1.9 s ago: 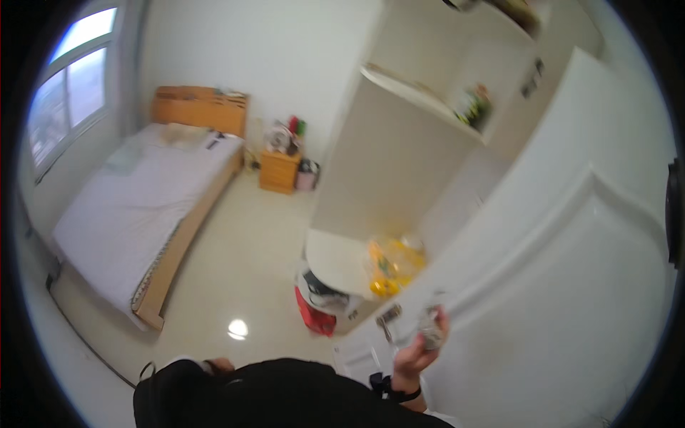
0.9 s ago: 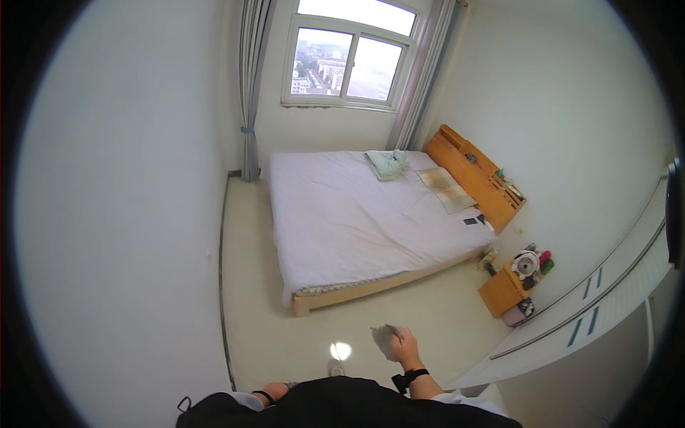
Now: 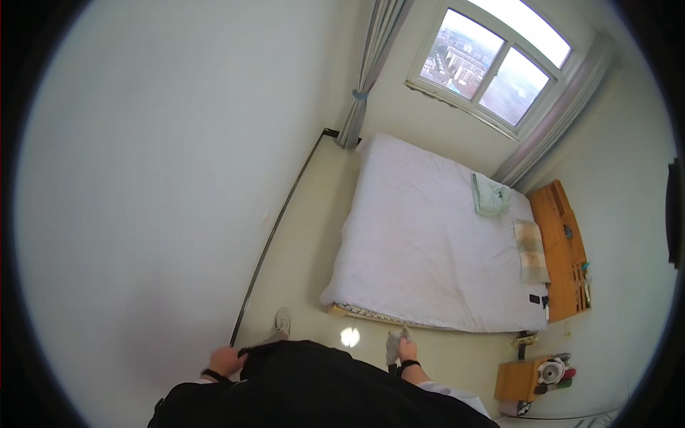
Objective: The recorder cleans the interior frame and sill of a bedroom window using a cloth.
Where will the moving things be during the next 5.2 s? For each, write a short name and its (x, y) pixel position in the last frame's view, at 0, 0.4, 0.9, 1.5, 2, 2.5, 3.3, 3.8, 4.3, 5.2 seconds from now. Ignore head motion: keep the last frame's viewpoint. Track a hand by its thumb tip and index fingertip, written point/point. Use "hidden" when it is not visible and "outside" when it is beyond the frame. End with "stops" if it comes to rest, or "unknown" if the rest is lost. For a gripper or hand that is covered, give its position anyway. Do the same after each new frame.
gray cleaning cloth: (395, 346) (359, 305) (362, 277) (365, 249) (373, 254) (380, 258) (381, 181) (385, 149) (403, 162) (410, 99)
black smartphone: (255, 349) (262, 199) (308, 148) (364, 108) (336, 156) hidden hidden hidden hidden hidden
left hand: (247, 357)/(235, 360) (245, 222)/(248, 210) (282, 155)/(293, 152) (343, 114)/(359, 114) (329, 159)/(324, 158) (279, 220)/(274, 223) (298, 157)/(295, 161) (319, 125)/(315, 128) (337, 110)/(334, 114) (350, 105)/(346, 108)
right hand: (402, 336)/(400, 344) (365, 296)/(368, 305) (370, 324)/(372, 335) (369, 247)/(371, 255) (378, 277)/(378, 287) (378, 256)/(375, 266) (383, 178)/(383, 186) (389, 145)/(388, 153) (403, 157)/(401, 166) (410, 101)/(412, 100)

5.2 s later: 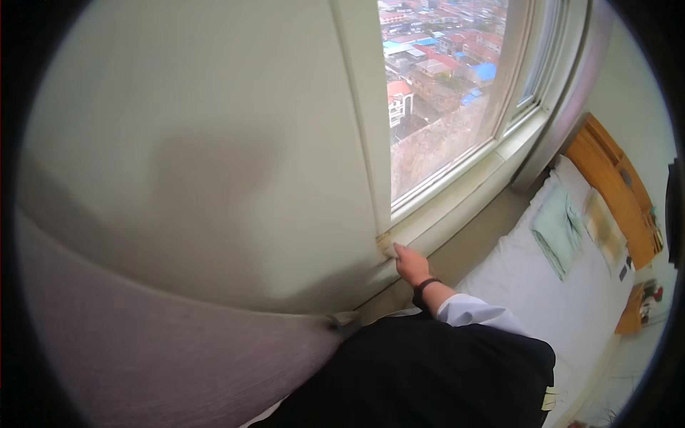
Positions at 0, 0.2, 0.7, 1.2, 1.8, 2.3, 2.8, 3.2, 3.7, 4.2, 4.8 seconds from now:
gray cleaning cloth: (390, 249) (413, 243) (488, 176) (475, 199) (423, 243) (442, 220) (501, 166) (504, 155) (474, 179) (433, 211) (466, 179)
left hand: (326, 357)/(322, 354) (349, 338)/(343, 338) (428, 326)/(427, 328) (425, 321)/(419, 327) (413, 266)/(409, 274) (425, 237)/(413, 249) (431, 232)/(407, 247) (432, 233)/(409, 247) (416, 243)/(408, 248) (410, 246)/(401, 250) (417, 234)/(388, 252)
right hand: (398, 259)/(394, 245) (423, 246)/(415, 236) (491, 175)/(493, 173) (473, 183)/(475, 186) (430, 243)/(431, 242) (449, 213)/(450, 212) (505, 155)/(507, 159) (508, 153)/(509, 157) (450, 209)/(450, 212) (424, 222)/(426, 215) (474, 191)/(473, 191)

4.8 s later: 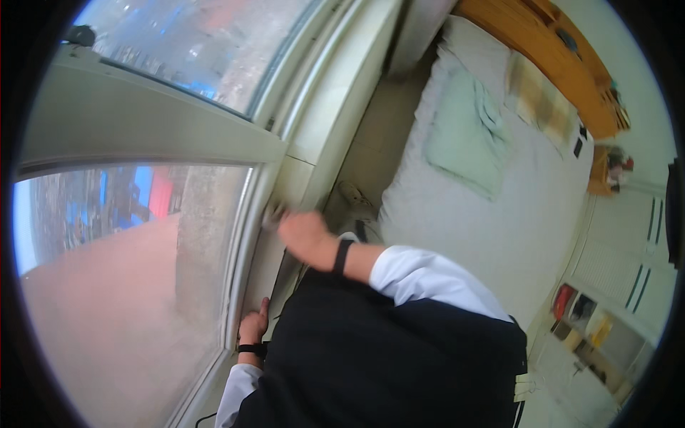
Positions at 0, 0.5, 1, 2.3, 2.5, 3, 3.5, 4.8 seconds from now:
gray cleaning cloth: (273, 217) (353, 54) (280, 194) (291, 148) (257, 255) (235, 325) (264, 214) (243, 264)
left hand: (265, 299)/(258, 318) (277, 300)/(265, 319) (265, 290)/(251, 305) (264, 305)/(253, 312) (266, 305)/(258, 311) (274, 351)/(269, 355) (244, 298)/(251, 304) (247, 296)/(254, 304)
right hand: (291, 228)/(292, 224) (357, 55)/(360, 58) (296, 194)/(300, 191) (301, 153)/(308, 147) (268, 257)/(271, 252) (252, 333)/(253, 331) (269, 209)/(270, 201) (270, 279)/(267, 276)

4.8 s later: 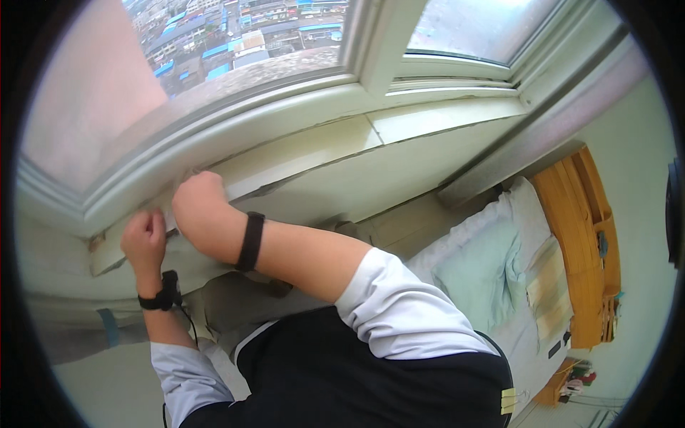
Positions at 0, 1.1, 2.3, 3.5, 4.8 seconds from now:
gray cleaning cloth: (193, 174) (518, 103) (200, 178) (409, 111) (158, 216)
left hand: (157, 210)/(151, 229) (253, 186)/(228, 213) (203, 215)/(197, 236) (142, 207)/(144, 218) (131, 206)/(140, 217)
right hand: (196, 223)/(196, 217) (522, 109)/(522, 109) (206, 211)/(210, 203) (414, 114)/(425, 114) (172, 241)/(158, 220)

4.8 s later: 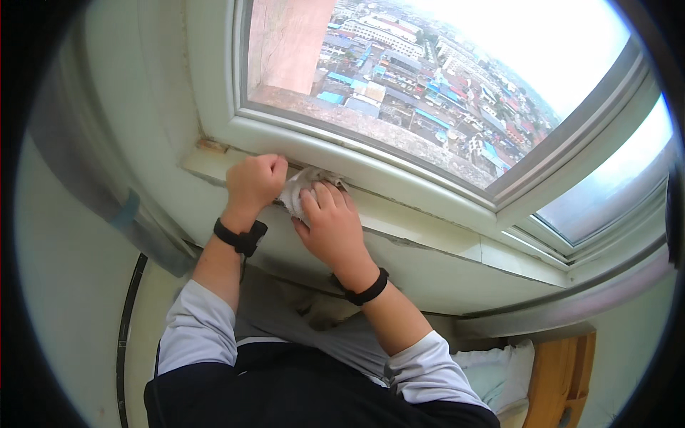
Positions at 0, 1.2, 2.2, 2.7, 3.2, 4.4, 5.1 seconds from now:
gray cleaning cloth: (305, 188) (394, 186) (488, 221) (474, 213) (457, 205) (529, 211) (501, 230)
left hand: (280, 157)/(273, 170) (279, 161)/(269, 177) (271, 165)/(259, 182) (304, 166)/(298, 150) (322, 170)/(322, 141) stops
right hand: (297, 216)/(305, 192) (399, 183)/(403, 172) (490, 214)/(491, 211) (411, 180)/(409, 186) (458, 199)/(456, 195) (539, 203)/(544, 199) (503, 227)/(509, 225)

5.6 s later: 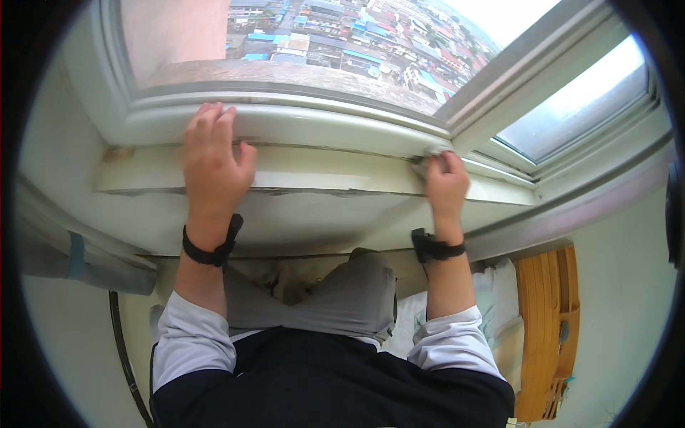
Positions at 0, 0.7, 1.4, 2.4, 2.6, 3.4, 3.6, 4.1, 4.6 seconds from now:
gray cleaning cloth: (430, 162) (374, 153) (345, 156) (83, 37) (117, 53) (137, 109) (116, 64) (102, 62) (96, 83)
left hand: (236, 139)/(233, 107) (231, 138)/(226, 110) (239, 141)/(236, 110) (87, 59)/(77, 59) (114, 88)/(104, 74) (119, 130)/(120, 112) (105, 92)/(107, 68) (81, 88)/(83, 63) (102, 89)/(88, 93)
right hand: (434, 158)/(437, 154) (387, 146)/(389, 146) (360, 136)/(363, 136) (358, 161)/(361, 176) (357, 164)/(361, 180) stops

